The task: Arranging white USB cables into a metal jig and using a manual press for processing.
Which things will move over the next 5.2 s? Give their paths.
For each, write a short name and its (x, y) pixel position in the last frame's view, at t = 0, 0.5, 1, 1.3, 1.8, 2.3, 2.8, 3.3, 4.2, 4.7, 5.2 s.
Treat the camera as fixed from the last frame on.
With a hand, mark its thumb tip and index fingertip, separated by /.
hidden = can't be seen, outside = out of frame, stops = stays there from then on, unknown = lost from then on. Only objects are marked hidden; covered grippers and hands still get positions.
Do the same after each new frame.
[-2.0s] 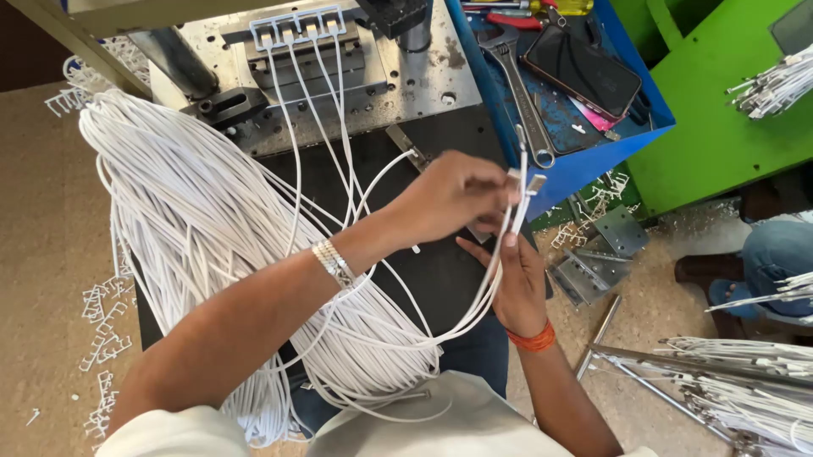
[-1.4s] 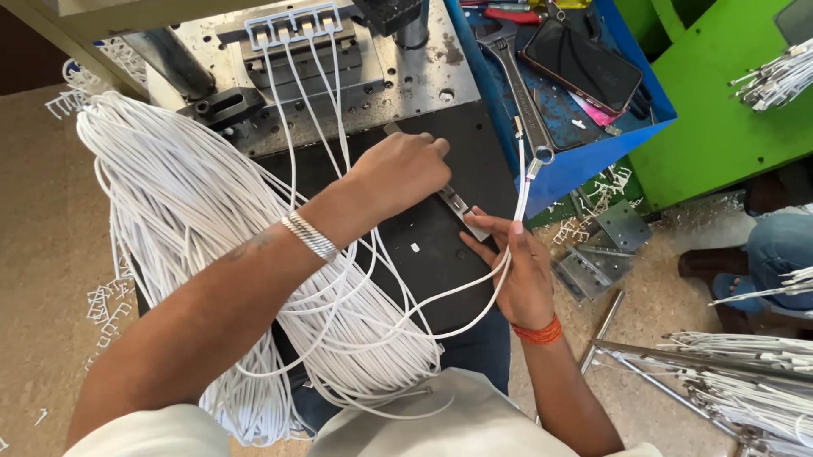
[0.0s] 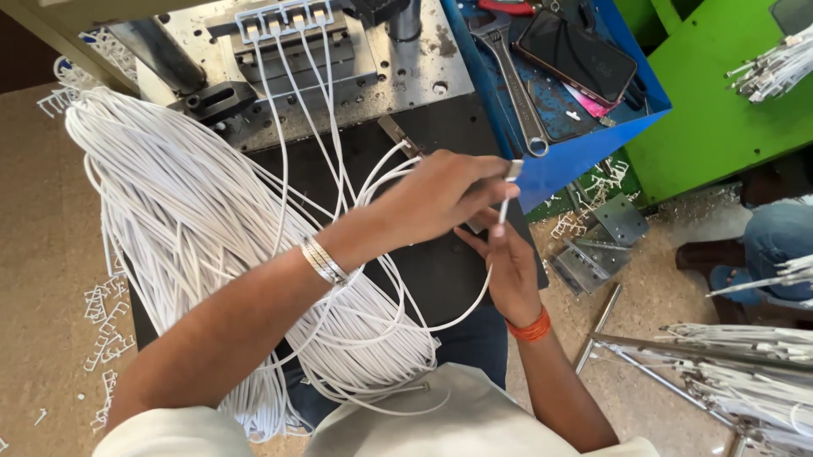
slotted metal jig bar: (282, 16) (282, 16) (282, 16) (282, 16) (282, 16) (282, 16) (282, 16) (282, 16) (309, 36) (289, 38) (434, 133)
bunch of white USB cables: (314, 140) (314, 140) (314, 140) (314, 140) (314, 140) (314, 140) (314, 140) (314, 140) (310, 144) (259, 159) outside
bunch of white USB cables: (432, 286) (390, 264) (377, 242) stops
white plastic comb-shaped runner: (285, 14) (285, 14) (285, 14) (285, 14) (293, 15) (305, 7) (292, 9) (297, 27) hidden hidden hidden
left hand: (505, 196)/(497, 177) (442, 205)/(444, 204) (434, 131)/(424, 123) (261, 44)/(261, 17) (272, 31)/(269, 22) (302, 22)/outside (286, 41)/(272, 21) (288, 67)/(289, 61) (311, 99)/(324, 101) (280, 95)/(305, 112) outside
right hand: (505, 223)/(473, 205) (529, 220)/(475, 225) (467, 251)/(477, 220) (458, 244)/(466, 222) (457, 243)/(463, 229) (460, 243)/(467, 230) (460, 246)/(465, 234) (463, 243)/(468, 234) (360, 12)/outside (352, 48)/(379, 55) (493, 155)/(514, 164)

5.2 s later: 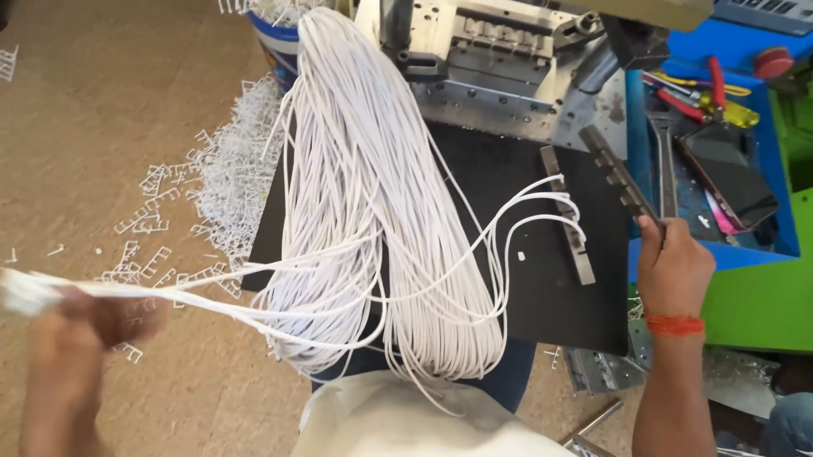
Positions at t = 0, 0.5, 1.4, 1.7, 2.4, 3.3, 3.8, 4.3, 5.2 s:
slotted metal jig bar: (568, 216) (568, 216) (514, 52) (513, 50) (508, 45) (522, 38) (531, 39) (504, 43) (505, 24)
slotted metal jig bar: (620, 178) (592, 197) (600, 206) stops
bunch of white USB cables: (493, 254) (493, 254) (491, 158) (490, 156) (479, 166) stops
left hand: (74, 294)/(127, 297) (448, 234)/(452, 200) (510, 86)/(508, 110) (510, 93)/(487, 128) (484, 55)/(486, 36) (500, 64)/(505, 38) (512, 65)/(523, 50) (485, 7)/outside (284, 93)/(275, 64)
right hand: (644, 220)/(655, 236) (572, 260)/(591, 240) (569, 39)/(571, 24) (563, 54)/(555, 32) (555, 60)/(556, 48) (534, 91)/(562, 46) (572, 291)/(577, 280) (582, 281)/(587, 281) (575, 285)/(580, 283)

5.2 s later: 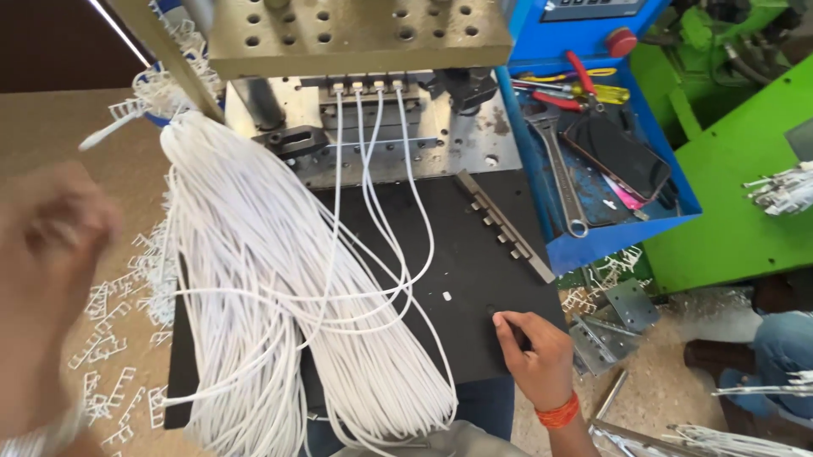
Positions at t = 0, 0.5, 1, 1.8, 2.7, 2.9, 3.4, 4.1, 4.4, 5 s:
slotted metal jig bar: (504, 227) (504, 227) (504, 227) (491, 236) (492, 239) (503, 240) stops
bunch of white USB cables: hidden hidden hidden hidden hidden (317, 394) (326, 426) (474, 433) (510, 360) (510, 357)
left hand: (123, 237)/(107, 208) (322, 396)/(309, 372) (322, 397)/(321, 387) (324, 403)/(311, 381) (330, 408)/(326, 402) (325, 410)/(316, 419) (336, 452)/outside (430, 456)/(435, 432) (514, 389)/(502, 374) (543, 311)/(525, 297)
right hand: (498, 319)/(502, 315) (485, 374)/(493, 317) (498, 365)/(506, 305) (520, 281)/(518, 266) (513, 288)/(518, 271) (509, 302)/(515, 287) outside/(346, 442) outside/(538, 432) (561, 375)/(579, 353) (545, 316)/(529, 296)

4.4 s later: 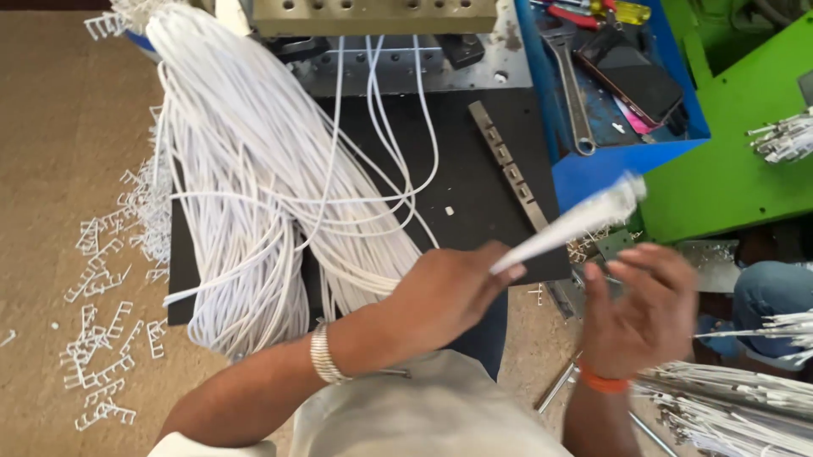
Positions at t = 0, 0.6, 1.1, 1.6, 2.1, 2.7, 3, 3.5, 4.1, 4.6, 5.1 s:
bunch of white USB cables: (508, 263) (507, 272) (522, 275) (507, 271) (506, 270) (509, 267) (510, 261) (502, 268) (509, 265) (507, 268) (501, 272)
white plastic comb-shaped runner: hidden (574, 178) (573, 197) (575, 199) (574, 198) (575, 199) (576, 207) (581, 197) (591, 204) stops
left hand: (510, 288)/(498, 278) (545, 208)/(528, 199) (536, 143)/(541, 115) (474, 115)/(503, 94) (479, 120)/(487, 118) (500, 133)/(497, 132) (603, 121)/(601, 125) (498, 150)/(494, 150) (576, 159)/(576, 167) (516, 156)/(516, 144) (513, 180)/(508, 180)
right hand: (557, 275)/(578, 250) (544, 233)/(529, 215) (552, 224)/(535, 229) (553, 222)/(532, 228) (554, 221)/(531, 227) (553, 223)/(529, 227) (556, 224)/(530, 219) (560, 222)/(534, 219) (566, 226)/(541, 209) stops

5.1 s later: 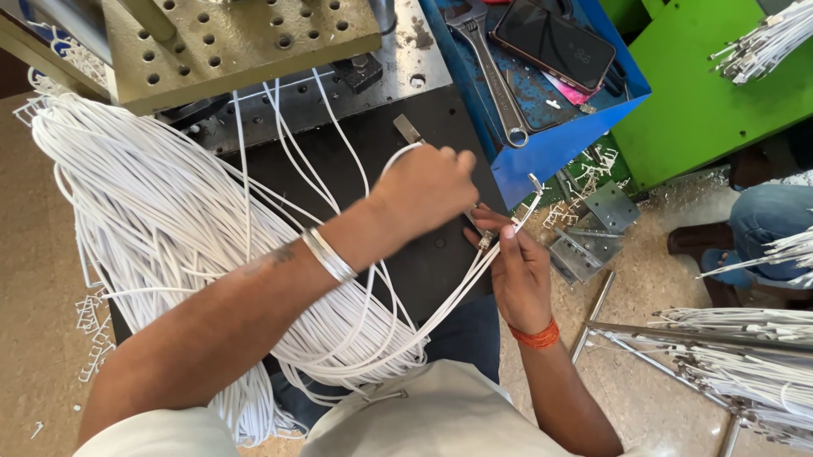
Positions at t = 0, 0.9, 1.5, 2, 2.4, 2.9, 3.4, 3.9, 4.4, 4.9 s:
slotted metal jig bar: hidden hidden hidden hidden hidden hidden hidden hidden (170, 43) (294, 33)
bunch of white USB cables: (305, 171) (305, 171) (305, 171) (305, 171) (305, 171) (305, 171) (238, 200) (215, 192) (204, 200) (205, 183)
bunch of white USB cables: (457, 294) (448, 292) (450, 299) (456, 306) (455, 307) (414, 277) stops
white plastic comb-shaped runner: (533, 194) (569, 202) (544, 213) (525, 198) (524, 198) (537, 415) hidden hidden hidden hidden
left hand: (449, 195)/(445, 196) (481, 193)/(481, 180) (508, 209)/(507, 197) (459, 204)/(459, 202) (492, 231)/(478, 215) (293, 142)/(258, 163) (268, 131)/(278, 145) (274, 131)/(273, 142) (277, 129)/(272, 139) (282, 124)/(277, 137)
right hand: (511, 229)/(481, 225) (553, 239)/(514, 256) (522, 250)/(498, 224) (522, 238)/(486, 234) (523, 239)/(490, 230) (707, 221)/(665, 216) (369, 73)/(355, 49) (312, 48)/(305, 33) (281, 131)/(258, 94) outside

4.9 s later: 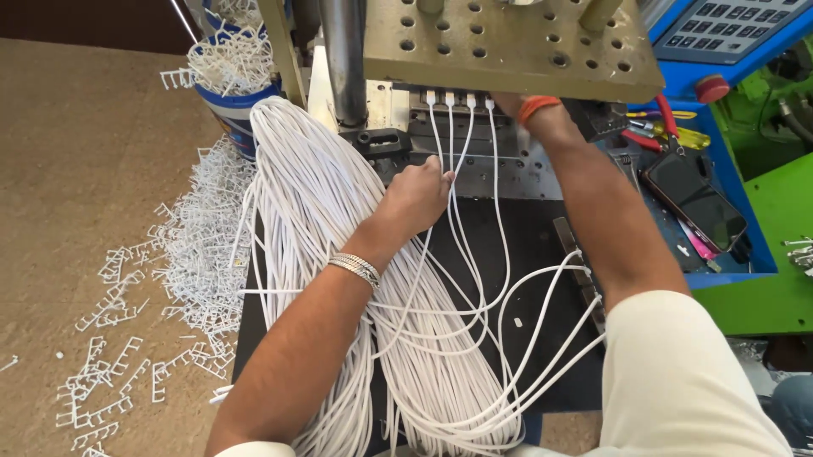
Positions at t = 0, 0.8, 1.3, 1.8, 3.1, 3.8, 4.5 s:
slotted metal jig bar: (455, 90) (560, 195) (589, 214) (569, 231) stops
slotted metal jig bar: (581, 273) (581, 273) (581, 273) (578, 295) (458, 106) (457, 102) (467, 101)
bunch of white USB cables: (457, 228) (288, 449) outside hidden hidden hidden hidden
bunch of white USB cables: (540, 349) (540, 349) (540, 349) (540, 349) (466, 228) stops
left hand: (450, 173)/(432, 179) (257, 409)/(280, 432) outside outside (488, 150)/(493, 174) (427, 118)/(427, 103) (444, 125)/(455, 107)
right hand: (490, 72)/(490, 67) (604, 252)/(605, 248) (619, 261)/(632, 265) (615, 341)/(622, 319) (502, 101)/(501, 84) (483, 92)/(481, 82) (493, 98)/(493, 85)

